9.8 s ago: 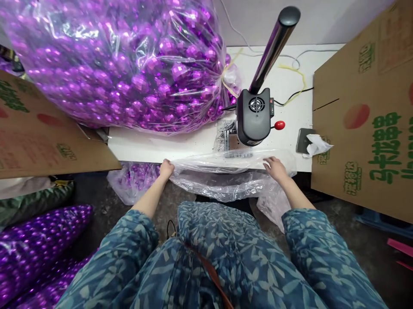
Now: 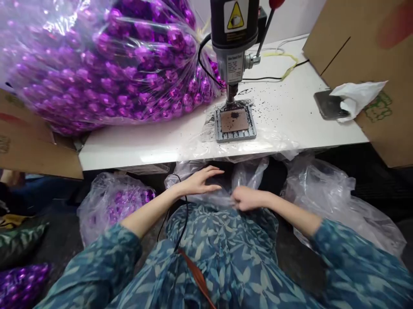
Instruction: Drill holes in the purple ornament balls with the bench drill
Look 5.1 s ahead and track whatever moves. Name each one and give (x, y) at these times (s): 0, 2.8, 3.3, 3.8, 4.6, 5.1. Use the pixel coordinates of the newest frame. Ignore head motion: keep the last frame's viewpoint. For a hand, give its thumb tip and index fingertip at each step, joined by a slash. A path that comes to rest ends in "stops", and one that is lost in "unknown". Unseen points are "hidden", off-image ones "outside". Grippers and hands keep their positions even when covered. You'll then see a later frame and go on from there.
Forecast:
clear empty plastic bag: (219, 179) (218, 168) (224, 172) stops
large tied bag of purple balls: (110, 64) (118, 65) (106, 63) (102, 59) (110, 60) (110, 60)
left hand: (218, 191)/(222, 179) (121, 88)/(104, 97) (122, 92)/(111, 100) (188, 104)/(194, 101) (216, 124)/(222, 124) (221, 88)/(228, 81)
right hand: (230, 209)/(235, 203) (215, 154)/(212, 147) (201, 85)/(210, 82) unknown

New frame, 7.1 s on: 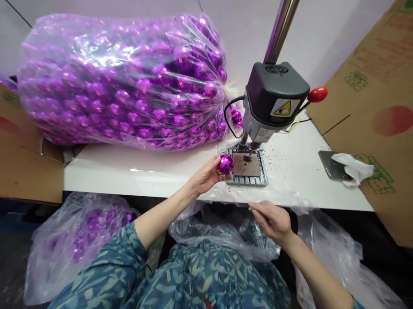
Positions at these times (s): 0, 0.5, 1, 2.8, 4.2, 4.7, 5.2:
faceted purple ornament ball: (225, 164) (208, 186) (226, 167) (243, 157) (216, 177) (216, 171) (212, 185)
left hand: (222, 157)/(227, 156) (203, 180)/(210, 176) (225, 160)/(226, 158) (247, 165)/(240, 153) (215, 177)/(212, 169) (211, 169)/(214, 160) (201, 174)/(212, 171)
right hand: (253, 214)/(244, 207) (250, 219)/(246, 218) (388, 95)/(384, 93) (359, 53)/(315, 76) unknown

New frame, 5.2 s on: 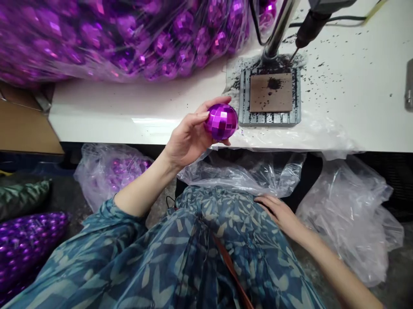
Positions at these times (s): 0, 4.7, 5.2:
faceted purple ornament ball: (221, 122) (231, 88) (231, 88)

